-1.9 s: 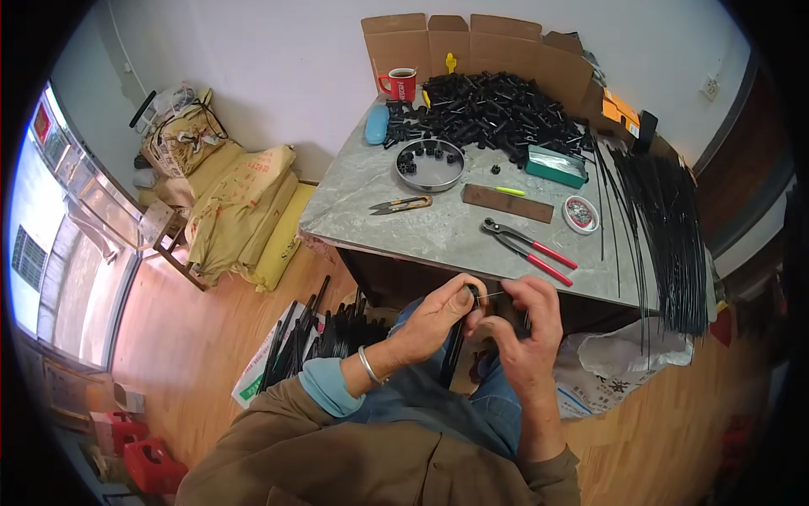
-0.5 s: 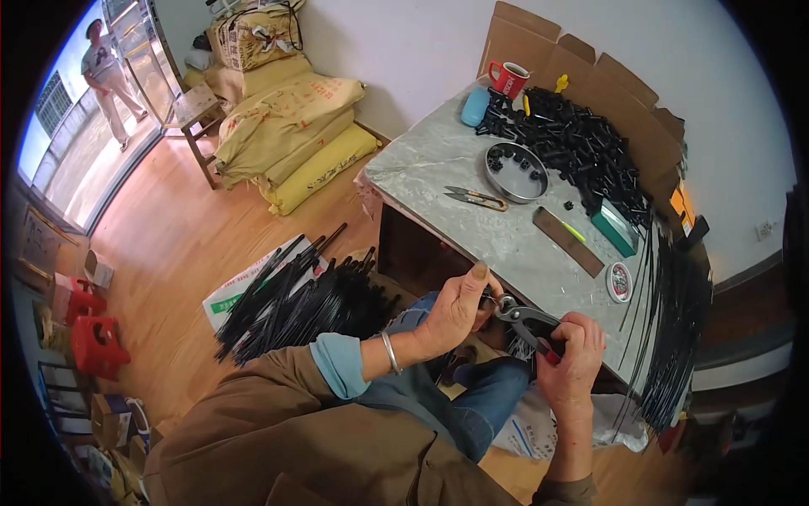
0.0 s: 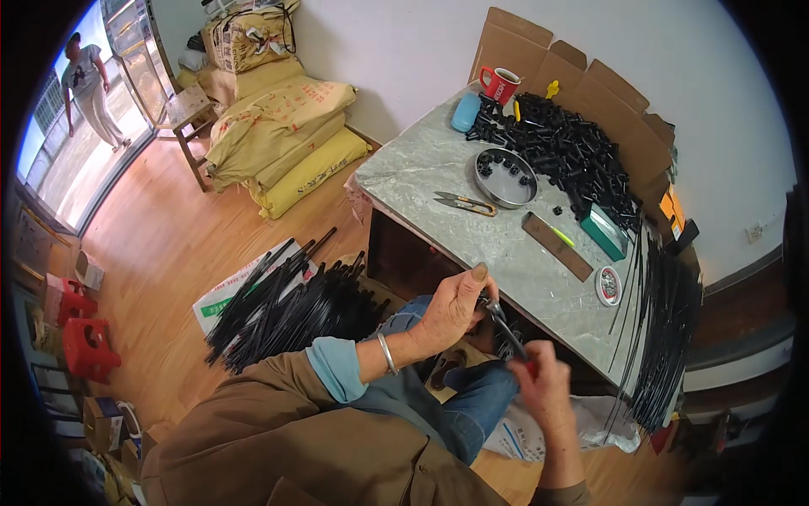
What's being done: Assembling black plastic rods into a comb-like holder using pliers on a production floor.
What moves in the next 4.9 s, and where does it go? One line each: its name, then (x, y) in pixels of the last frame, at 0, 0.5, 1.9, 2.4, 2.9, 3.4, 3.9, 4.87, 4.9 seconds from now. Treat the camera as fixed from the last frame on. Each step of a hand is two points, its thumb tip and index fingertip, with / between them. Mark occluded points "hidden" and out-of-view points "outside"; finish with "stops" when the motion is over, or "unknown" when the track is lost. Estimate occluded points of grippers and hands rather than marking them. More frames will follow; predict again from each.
red-handled pliers: (513, 343) (508, 386) (508, 389) (504, 390) (616, 278) (629, 281) (630, 288) (546, 325) (546, 324)
black rod assembly with round hub: (483, 299) (500, 330) (499, 339) (500, 342) (487, 321) (489, 314) (509, 334) (499, 324) (499, 323)
left hand: (481, 266)/(491, 304) (506, 308)/(501, 329) (506, 307)/(502, 340) (509, 307)/(504, 343) (495, 287)/(497, 327) (499, 280)/(499, 323) (520, 334)/(527, 341) (505, 317)/(520, 310) (505, 317)/(519, 309)
right hand: (514, 364)/(526, 355) (507, 406)/(502, 400) (499, 399)/(483, 402) (488, 398)/(484, 419) (615, 288)/(619, 289) (613, 280)/(619, 287) (617, 286)/(615, 294) (517, 323)/(507, 325) (518, 322)/(507, 324)

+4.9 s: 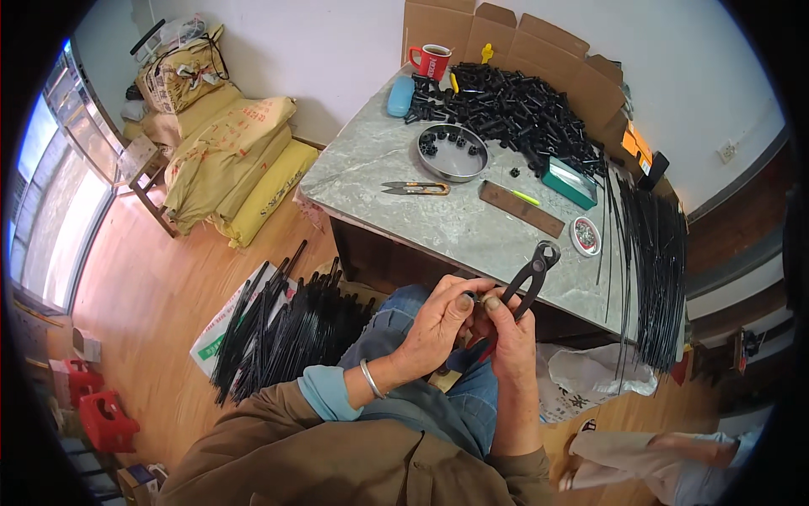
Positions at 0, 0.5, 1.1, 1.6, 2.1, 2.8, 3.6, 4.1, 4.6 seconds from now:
red-handled pliers: (520, 293) (522, 288) (507, 289) (510, 287) (469, 311) (494, 349) (503, 343) (525, 256) (528, 260)
black rod assembly with round hub: (470, 304) (473, 313) (462, 302) (464, 302) (449, 293) (466, 313) (481, 313) (246, 246) (299, 255)
right hand: (490, 298)/(480, 302) (495, 287)/(492, 290) (483, 297)/(474, 300) (484, 295)/(475, 298) (457, 326)/(448, 311) (490, 367)/(487, 366) (499, 362)/(498, 344) (531, 267)/(546, 254) (563, 264)/(570, 252)

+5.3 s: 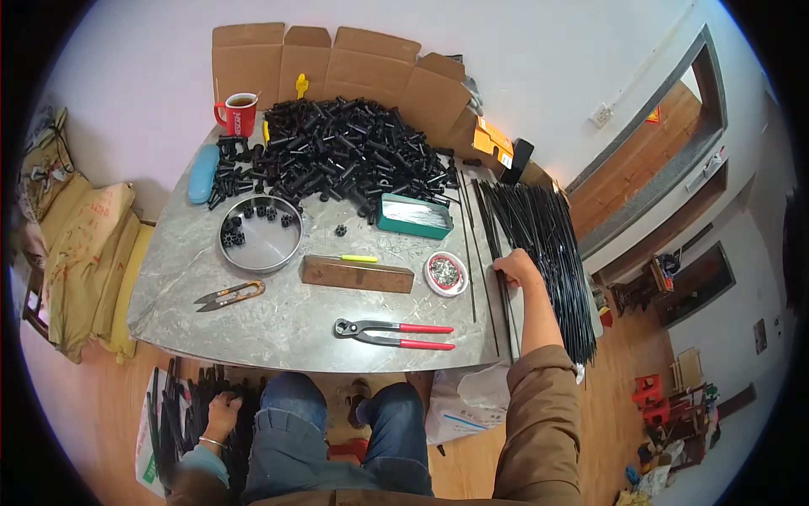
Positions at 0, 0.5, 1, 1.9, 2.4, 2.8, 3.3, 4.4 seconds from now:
bunch of thin black rods: (496, 259) (471, 254) (495, 246) (533, 246) (682, 188) (581, 203) (493, 323) (391, 242)
left hand: (238, 400)/(232, 396) (249, 418)/(242, 410) (252, 429)/(246, 421) (246, 440)/(238, 427) (259, 435)/(252, 419) (251, 441)/(246, 426) (506, 278)/(511, 301) (403, 215)/(419, 231)
right hand: (498, 263)/(509, 270) (460, 244)/(480, 244) (495, 264)/(498, 263) (527, 252)/(535, 251) (658, 186)/(646, 192) (572, 213)/(571, 217) (482, 315)/(480, 294) (541, 264)/(515, 258)

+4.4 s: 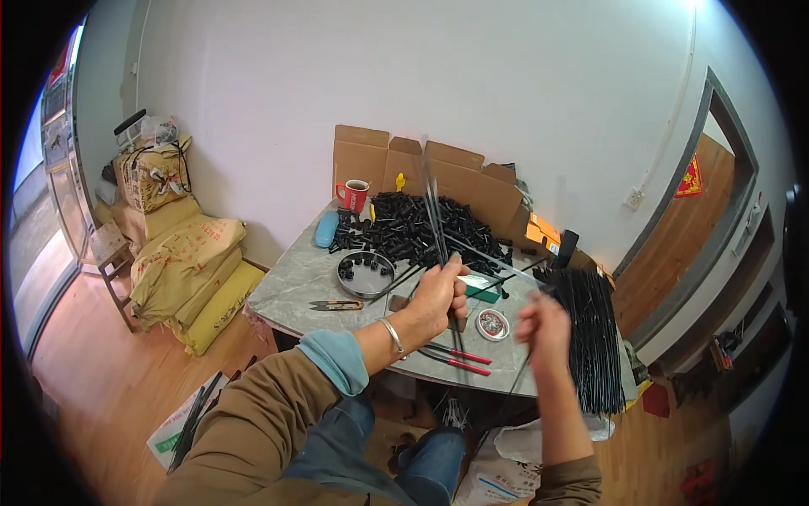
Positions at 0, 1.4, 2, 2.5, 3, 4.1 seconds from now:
bunch of thin black rods: (447, 266) (504, 285) (476, 290) (472, 299) (453, 255) (437, 310)
left hand: (458, 260)/(467, 272) (476, 247)/(487, 274) (487, 272)/(488, 275) (484, 275)/(485, 289) (465, 255)/(470, 260) (422, 361)/(434, 361)
right hand: (544, 297)/(530, 296) (525, 259)/(525, 271) (480, 312)/(485, 314) (464, 325)/(464, 331) (464, 352)/(471, 339) (439, 307)/(431, 277)

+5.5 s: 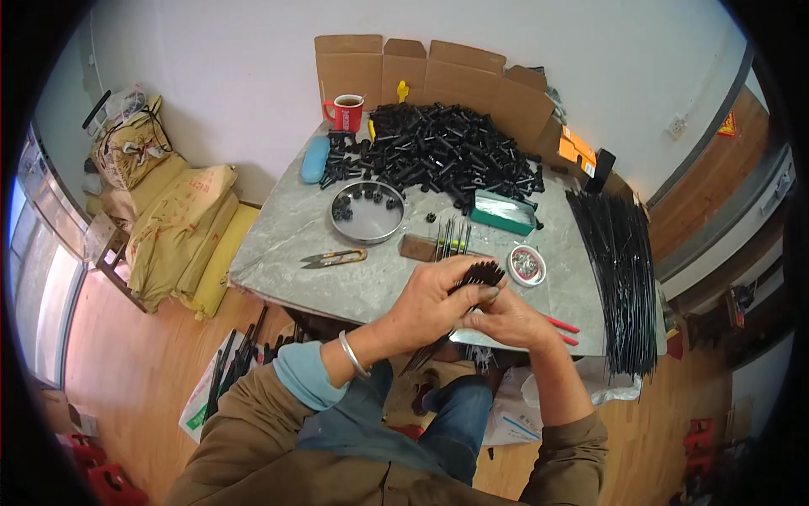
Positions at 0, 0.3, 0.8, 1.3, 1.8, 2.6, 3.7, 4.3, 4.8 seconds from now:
thin metal wire: hidden hidden (505, 199) (504, 266) (512, 271) (513, 273) (509, 274) (505, 272) (499, 270)
left hand: (484, 292)/(498, 271) (490, 296)/(502, 286) (485, 290)/(498, 278) (483, 282)/(494, 265) (491, 289)/(503, 275) (491, 289)/(506, 278) (493, 295)/(507, 285) (491, 297)/(503, 282) (489, 299)/(503, 289)
right hand: (466, 319)/(455, 298) (506, 209)/(505, 206) (513, 195)/(514, 196) (518, 261)/(520, 259) (516, 273)/(523, 270) (525, 274)/(529, 271) (518, 278)/(521, 267) (514, 273)/(517, 265) (502, 277)/(511, 268)

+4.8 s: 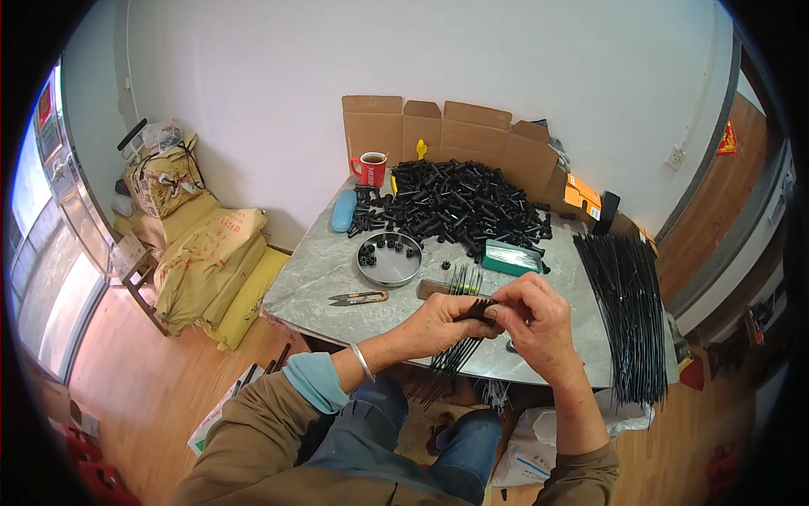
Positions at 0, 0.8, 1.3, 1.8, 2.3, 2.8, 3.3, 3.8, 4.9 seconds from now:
bunch of thin black rods: (464, 329) (461, 330) (470, 334) (478, 347) (476, 351) (480, 351) (473, 359) (464, 364) (462, 358)
thin metal wire: (493, 302) hidden hidden (562, 303) (559, 309) (530, 296) (515, 309) (524, 331) (540, 357)
left hand: (488, 330)/(501, 322) (479, 340)/(490, 316) (484, 363)/(486, 349) (466, 379)/(473, 326) (466, 381)/(479, 331) (468, 380)/(473, 333) (464, 392)/(471, 338) (456, 402)/(462, 346) (458, 404)/(464, 348)
right hand: (496, 308)/(503, 301) (475, 308)/(491, 297) (451, 293)/(482, 300) (519, 243)/(518, 250) (489, 245)/(489, 249) (483, 292)/(489, 297) (494, 286)/(500, 288) (495, 265)/(497, 264) (484, 277)/(479, 280)

